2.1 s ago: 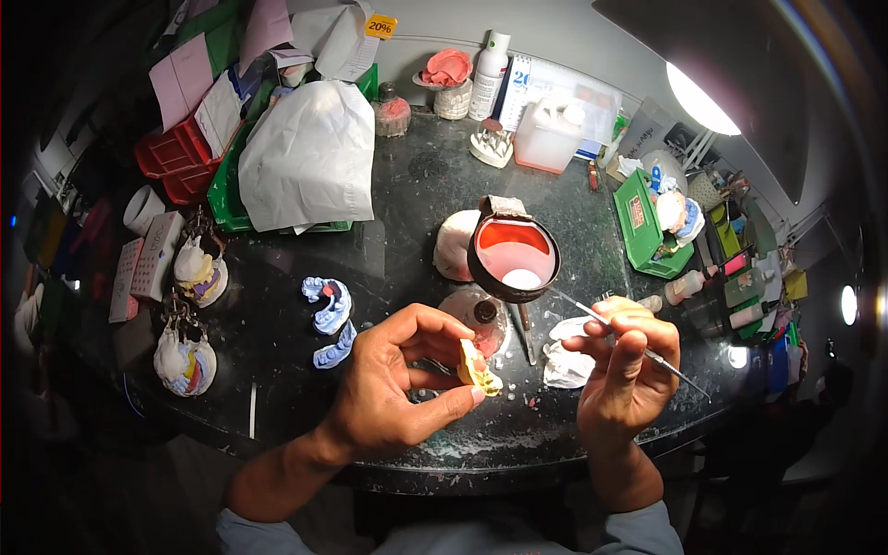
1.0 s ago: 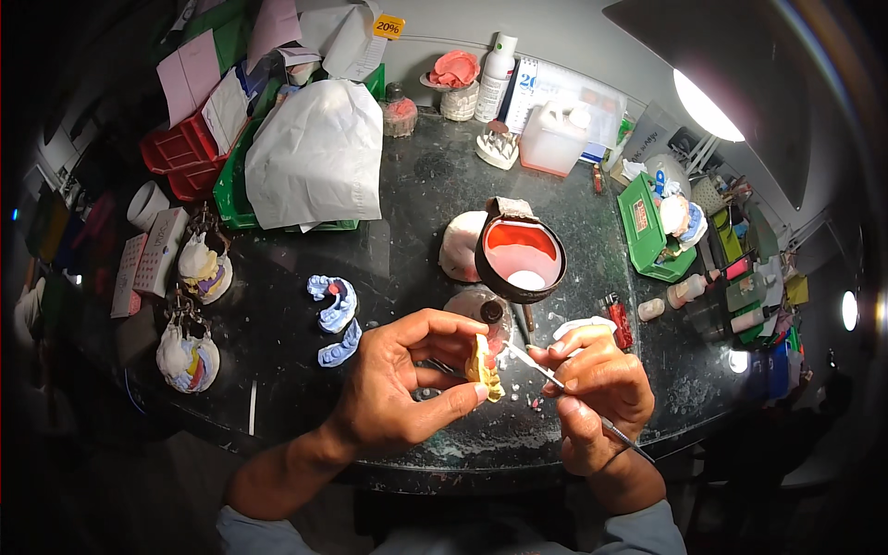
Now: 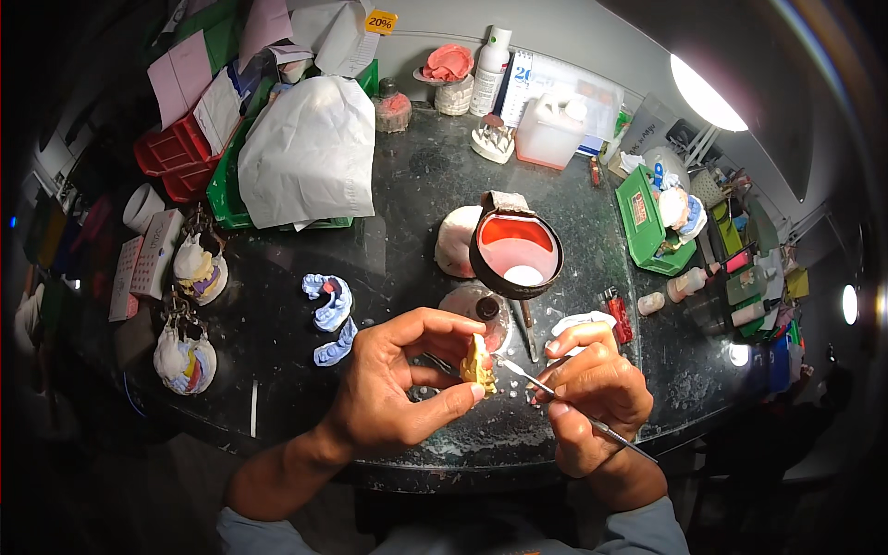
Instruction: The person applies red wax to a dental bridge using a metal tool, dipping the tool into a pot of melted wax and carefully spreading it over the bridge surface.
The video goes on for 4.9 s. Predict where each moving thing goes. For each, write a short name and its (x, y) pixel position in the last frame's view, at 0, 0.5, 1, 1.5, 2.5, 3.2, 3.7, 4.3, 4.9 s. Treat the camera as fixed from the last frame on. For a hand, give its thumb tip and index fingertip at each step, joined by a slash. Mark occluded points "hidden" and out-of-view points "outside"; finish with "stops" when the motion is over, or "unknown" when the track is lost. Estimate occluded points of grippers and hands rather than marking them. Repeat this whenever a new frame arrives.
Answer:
metal wax spatula tool: (576, 409) (575, 410) (607, 330) (617, 356) (580, 407) (580, 407) (610, 326) (598, 383) (578, 405)
left hand: (477, 390)/(481, 331) (477, 390)/(481, 331) (470, 388)/(458, 334) stops
right hand: (553, 403)/(561, 393) (555, 405)/(564, 394) (580, 320)/(589, 305) (595, 345)/(604, 332) (554, 400)/(561, 389) (555, 399)/(564, 388) (584, 314)/(589, 300) (584, 379)/(594, 366) (557, 402)/(567, 391)

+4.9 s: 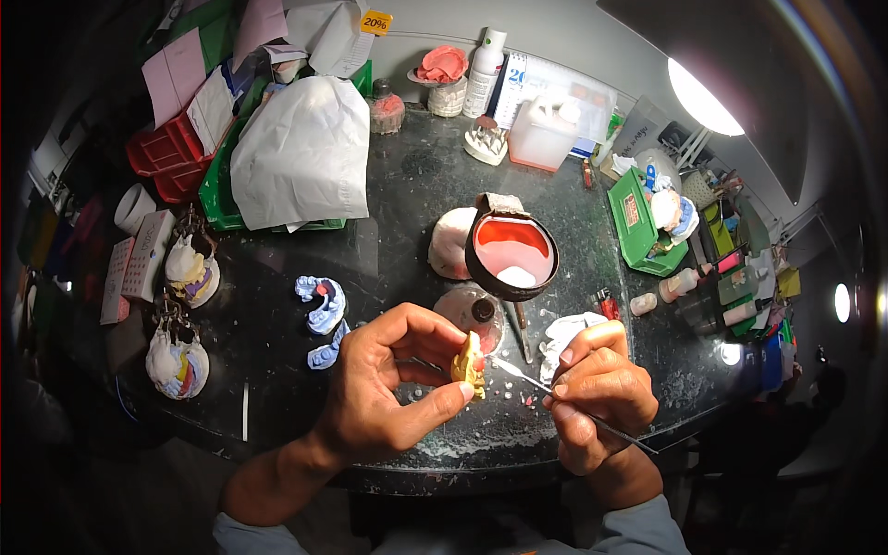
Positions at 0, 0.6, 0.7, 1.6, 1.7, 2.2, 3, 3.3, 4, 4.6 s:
metal wax spatula tool: (574, 405) (573, 408) (573, 408) (573, 405) (575, 405) (591, 353) (604, 343) (610, 327) (581, 400) (577, 403)
right hand: (553, 402)/(563, 391) (557, 406)/(566, 393) (556, 406)/(565, 393) (559, 402)/(565, 389) (559, 400)/(567, 388) (568, 346)/(584, 337) (580, 339)/(592, 328) (583, 320)/(587, 307) (559, 396)/(562, 383) (553, 400)/(556, 387)

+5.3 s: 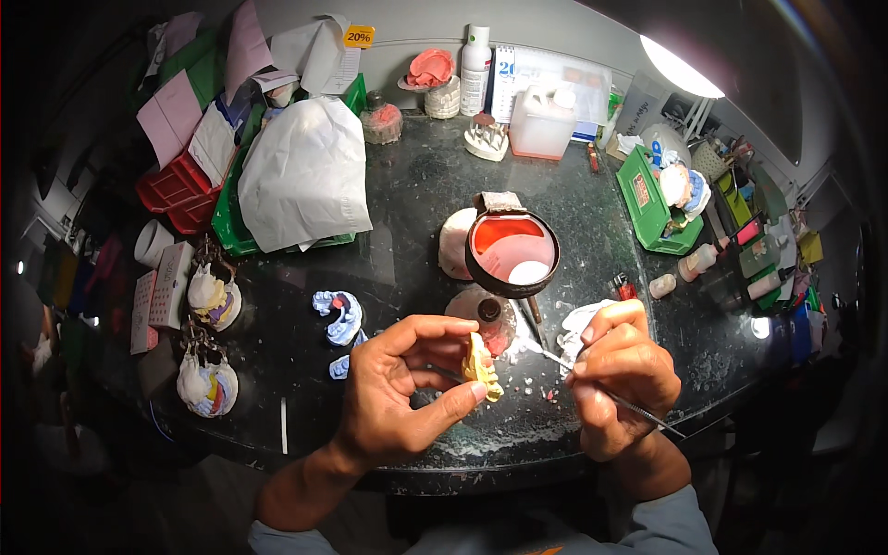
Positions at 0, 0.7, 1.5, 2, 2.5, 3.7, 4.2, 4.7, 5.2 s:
yellow dental bridge model: (481, 366) (474, 361) (465, 359) (464, 360) (465, 361) (464, 355) stops
metal wax spatula tool: (602, 390) (599, 393) (575, 404) (565, 408) (567, 410) (579, 382) (568, 398) (562, 402) (599, 344)
left hand: (481, 391)/(470, 333) (466, 381)/(474, 336) (454, 371)/(465, 334) (451, 370)/(465, 336) (455, 371)/(465, 337) (452, 373)/(459, 338) (457, 374)/(461, 339) (456, 375)/(461, 339) (458, 373)/(450, 336)
right hand: (577, 384)/(582, 370) (579, 386)/(588, 371) (562, 401)/(563, 395) (559, 400)/(555, 406) (559, 401)/(558, 406) (556, 374)/(563, 361) (554, 399)/(563, 387) (553, 404)/(554, 396) (580, 338)/(591, 330)

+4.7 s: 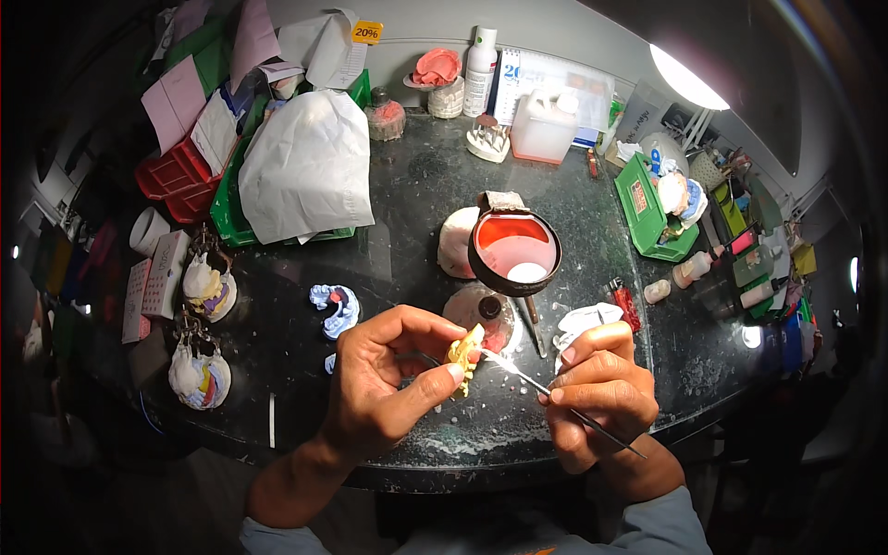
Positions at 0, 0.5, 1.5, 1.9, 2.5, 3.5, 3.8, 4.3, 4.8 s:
metal wax spatula tool: (561, 401) (599, 345) (571, 397) (572, 400) (588, 368) (571, 400) (567, 402) (568, 399) (574, 394)
left hand: (456, 372)/(462, 336) (458, 370)/(451, 333) (454, 371)/(455, 334) (452, 371)/(455, 336) (440, 364)/(455, 335) (451, 367)/(457, 335) stops
right hand: (551, 403)/(554, 394) (579, 338)/(591, 330) (556, 393)/(559, 387) (556, 395)/(558, 388) (570, 366)/(584, 355) (557, 398)/(562, 389) (553, 397)/(554, 391) (553, 398)/(553, 390) (559, 390)/(562, 380)

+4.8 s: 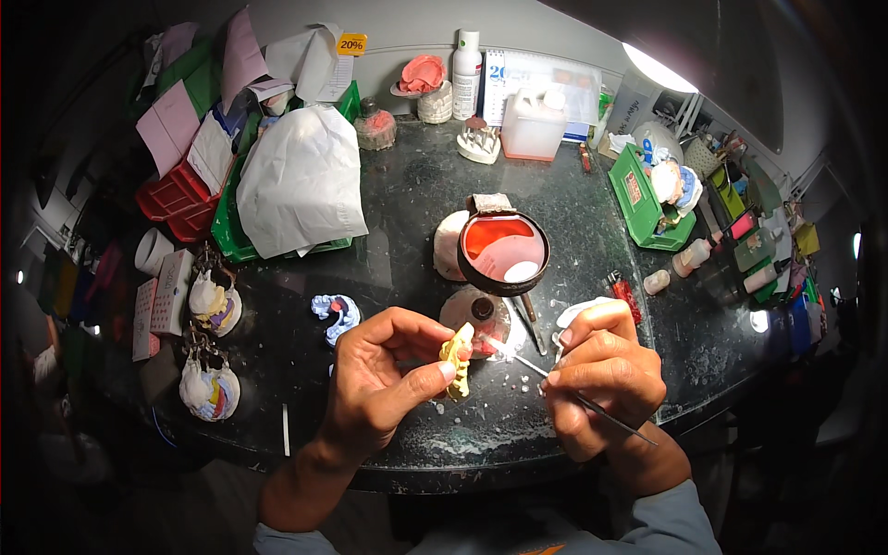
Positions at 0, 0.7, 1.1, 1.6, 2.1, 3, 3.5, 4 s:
yellow dental bridge model: (458, 359) (456, 356) (455, 357) (457, 357) (456, 357) (458, 363) (469, 372) (477, 373)
metal wax spatula tool: (569, 390) (568, 390) (556, 391) (556, 398) (565, 376) (580, 335) (597, 319) (621, 351)
left hand: (445, 371)/(450, 336) (449, 372)/(448, 334) (447, 372)/(447, 335) (447, 374)/(449, 336) (447, 372)/(449, 335) (434, 363)/(454, 313) (458, 385)/(467, 326) (472, 392)/(456, 340)
right hand: (555, 387)/(555, 377) (551, 381)/(553, 370) (547, 389)/(547, 381) (545, 397)/(542, 390) unknown

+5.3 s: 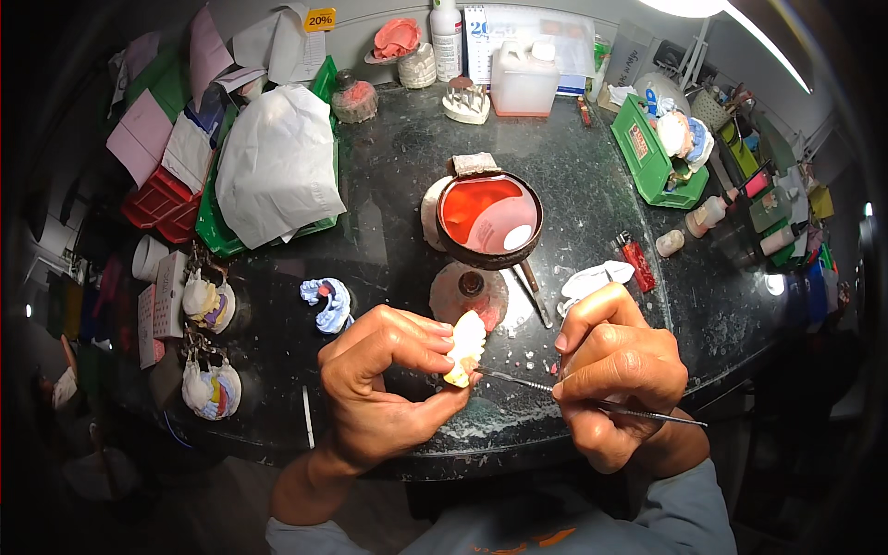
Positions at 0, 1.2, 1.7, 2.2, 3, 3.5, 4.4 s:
right hand: (569, 404)/(564, 391) (570, 398)/(568, 389) (573, 399)/(569, 390) (575, 382)/(571, 371) (570, 387)/(564, 379) (568, 401)/(557, 396) (572, 392)/(567, 384)

